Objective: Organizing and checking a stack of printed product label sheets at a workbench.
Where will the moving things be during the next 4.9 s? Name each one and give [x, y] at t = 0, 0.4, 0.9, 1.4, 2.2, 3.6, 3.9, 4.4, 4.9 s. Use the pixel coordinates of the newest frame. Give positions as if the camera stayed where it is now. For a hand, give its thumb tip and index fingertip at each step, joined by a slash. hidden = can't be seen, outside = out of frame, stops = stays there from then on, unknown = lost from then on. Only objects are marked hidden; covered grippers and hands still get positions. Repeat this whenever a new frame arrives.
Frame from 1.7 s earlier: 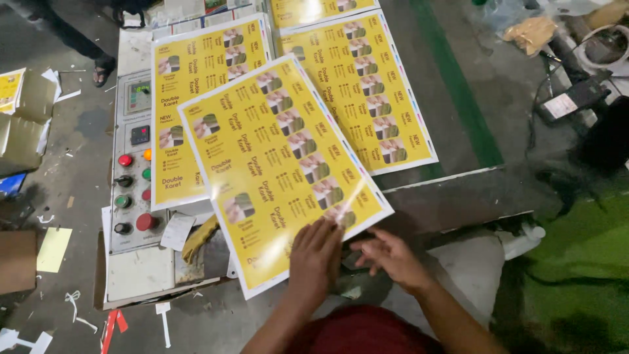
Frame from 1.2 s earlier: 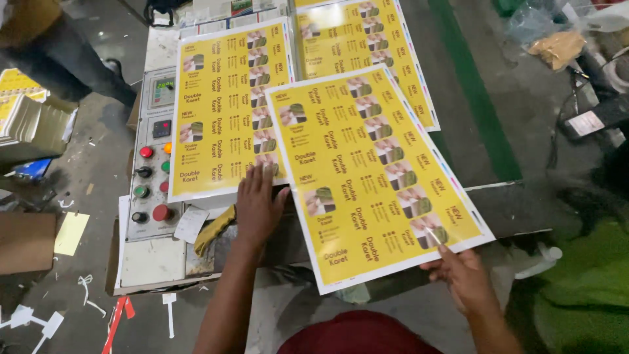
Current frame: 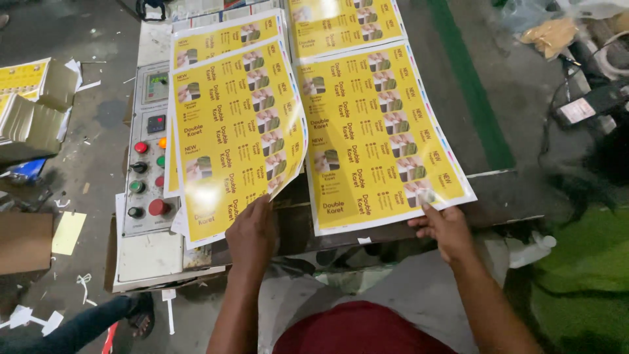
yellow printed label sheet: [378, 136] [342, 42] [342, 42] [342, 42] [342, 42] hidden hidden hidden hidden
yellow printed label sheet: [236, 136] [268, 155] [352, 160] [402, 173] [377, 136] [343, 46] stops
yellow printed label sheet: [224, 37] [224, 37] [224, 37] [232, 115] [235, 130] [393, 174] [398, 173] [376, 143] [336, 38]
yellow printed label sheet: hidden hidden hidden hidden [216, 38] [229, 110] [230, 113] [233, 126] [266, 158]
left hand: [270, 204]/[270, 196] [314, 224]/[313, 212] [304, 198]/[296, 180] [265, 201]/[256, 183] [257, 200]/[256, 195] [271, 201]/[255, 178] [240, 183]/[238, 174] [260, 197]/[260, 193] [314, 228]/[315, 216]
right hand: [426, 206]/[426, 201] [398, 235]/[392, 219] [421, 237]/[413, 232] [478, 266]/[473, 267] [433, 211]/[431, 209] [480, 260]/[473, 254] [480, 264]/[473, 259] [435, 224]/[433, 222] [405, 238]/[400, 220]

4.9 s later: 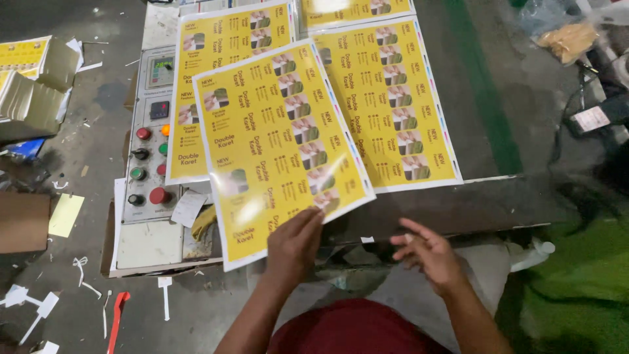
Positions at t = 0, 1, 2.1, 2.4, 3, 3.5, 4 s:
yellow printed label sheet: [278, 152] [400, 176] [360, 43] stops
yellow printed label sheet: [224, 47] [237, 101] [256, 134] [301, 161] [380, 173] [407, 173] [390, 150]
yellow printed label sheet: hidden hidden [221, 53] [221, 53] [221, 53] [242, 102] [253, 127]
left hand: [318, 225]/[320, 214] [270, 192]/[256, 167] [282, 207]/[285, 196] [359, 240]/[362, 227] [284, 184]/[257, 158] [243, 174]/[244, 168] [272, 194]/[271, 189]
right hand: [408, 240]/[403, 221] [480, 262]/[475, 256] [436, 223]/[433, 213] [376, 243]/[373, 228] [461, 248]/[458, 243] [477, 263]/[472, 261] [436, 230]/[433, 236]

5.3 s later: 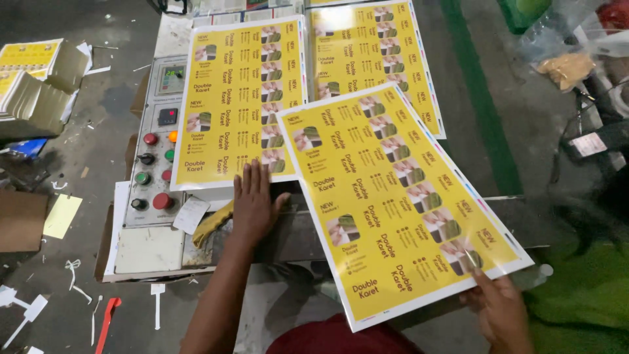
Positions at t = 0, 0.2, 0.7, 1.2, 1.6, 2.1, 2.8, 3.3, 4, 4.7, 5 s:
yellow printed label sheet: [393, 202] [405, 200] [390, 201] [373, 143] [361, 34] [361, 34] [361, 34] [361, 34] [361, 34] hidden hidden
yellow printed label sheet: [244, 100] [239, 107] [241, 128] [244, 127] [250, 139] [326, 167] [408, 188] [385, 159] [363, 32] stops
yellow printed label sheet: hidden hidden [232, 38] [232, 38] [232, 38] [232, 38] [245, 111] [245, 122] [297, 167] [406, 183] [411, 183]
yellow printed label sheet: hidden hidden hidden hidden hidden hidden [292, 165] [292, 165] [292, 165] [247, 113] [248, 113]
left hand: [286, 195]/[262, 165] [274, 195]/[264, 174] [259, 181]/[256, 178] [249, 187]/[250, 183] [284, 209]/[285, 200] [324, 215]/[324, 196] [252, 182]/[251, 181] [260, 190]/[257, 185] [355, 250]/[355, 232] [278, 201]/[265, 181] [252, 183]/[252, 173]
right hand: [480, 273]/[475, 263] [490, 275]/[485, 269] [462, 272]/[459, 268] [428, 222]/[426, 220] [421, 215]/[423, 205] [397, 230]/[397, 224] [472, 270]/[471, 262] [435, 239]/[430, 235] [365, 249]/[359, 244] [471, 261]/[466, 255] [470, 267]/[465, 265]

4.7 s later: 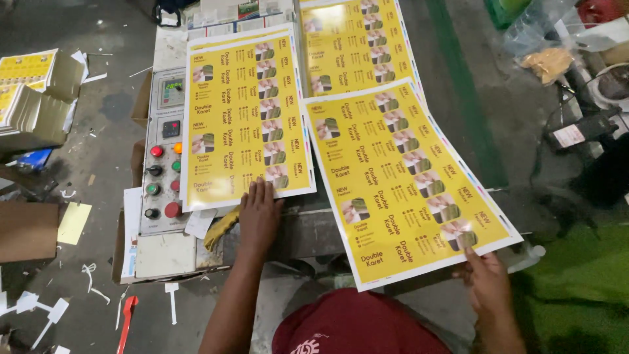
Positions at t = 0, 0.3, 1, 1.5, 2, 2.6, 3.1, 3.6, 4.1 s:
yellow printed label sheet: [405, 182] [410, 181] [382, 152] [333, 45] stops
yellow printed label sheet: [246, 118] [248, 120] [253, 140] [293, 171] [351, 185] [373, 197] [357, 171] [327, 13] [327, 13]
yellow printed label sheet: hidden [231, 60] [231, 60] [231, 60] [231, 60] [195, 138] [214, 142] [228, 157] [304, 178]
left hand: [281, 202]/[267, 183] [255, 188]/[254, 178] [268, 199]/[267, 199] [345, 238]/[351, 226] [282, 190]/[269, 170] [253, 190]/[250, 188] [251, 201]/[248, 197] [261, 206]/[260, 206] [357, 253]/[360, 233]
right hand: [470, 251]/[465, 245] [469, 257]/[464, 255] [420, 220]/[419, 216] [378, 241]/[373, 225] [438, 236]/[432, 230] [464, 259]/[460, 257] [441, 239]/[437, 233] [422, 191]/[420, 186] [374, 234]/[369, 226]

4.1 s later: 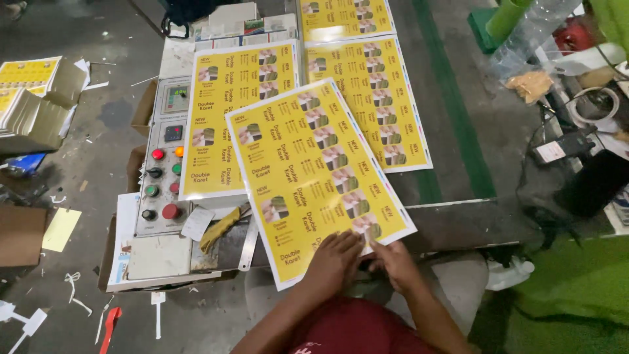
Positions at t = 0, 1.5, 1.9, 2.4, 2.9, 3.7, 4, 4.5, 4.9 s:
yellow printed label sheet: [314, 182] [377, 154] [355, 64] stops
yellow printed label sheet: [231, 88] [253, 148] [308, 175] [366, 188] [389, 189] [379, 158] [366, 79] stops
yellow printed label sheet: hidden [237, 72] [237, 72] [237, 72] [250, 123] [261, 150] [285, 161] [341, 196] [400, 192]
yellow printed label sheet: hidden hidden hidden hidden [241, 68] [241, 68] [241, 68] [241, 68] [247, 121]
left hand: [358, 261]/[361, 241] [277, 210]/[275, 209] [353, 264]/[356, 246] [285, 199]/[269, 177] [256, 194]/[254, 191] [272, 212]/[272, 210] [319, 242]/[323, 229] [312, 221]/[309, 202] [276, 210]/[264, 187]
right hand: [374, 244]/[368, 236] [421, 228]/[422, 224] [376, 261]/[368, 254] [442, 256]/[436, 250] [457, 272]/[453, 269] [423, 234]/[423, 229] [413, 249]/[408, 237] [417, 257]/[411, 249] [467, 273]/[461, 266]

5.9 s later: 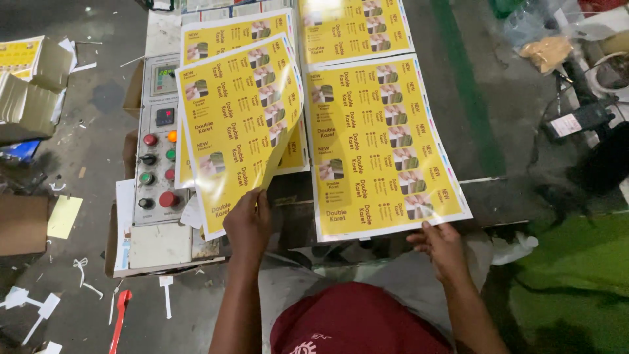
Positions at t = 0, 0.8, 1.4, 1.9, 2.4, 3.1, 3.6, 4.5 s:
yellow printed label sheet: [378, 148] [348, 46] [348, 46] [348, 46] [348, 46] [348, 46] [348, 46] hidden
yellow printed label sheet: [241, 128] [324, 169] [400, 171] [391, 170] [375, 130] [343, 28] stops
yellow printed label sheet: [226, 34] [226, 34] [235, 105] [236, 120] [238, 134] [321, 181] [392, 173] [377, 156]
yellow printed label sheet: hidden hidden hidden [217, 35] [217, 35] [217, 35] [215, 113] [221, 134]
left hand: [262, 192]/[263, 191] [338, 214]/[330, 194] [270, 190]/[260, 172] [253, 187]/[249, 183] [265, 198]/[264, 194] [310, 207]/[308, 190] [275, 193]/[261, 173] [252, 193]/[250, 191]
right hand: [427, 224]/[427, 217] [398, 227]/[392, 224] [466, 247]/[460, 243] [446, 251]/[442, 243] [425, 212]/[426, 202] [411, 234]/[405, 228] [471, 240]/[466, 235] [433, 229]/[429, 228]

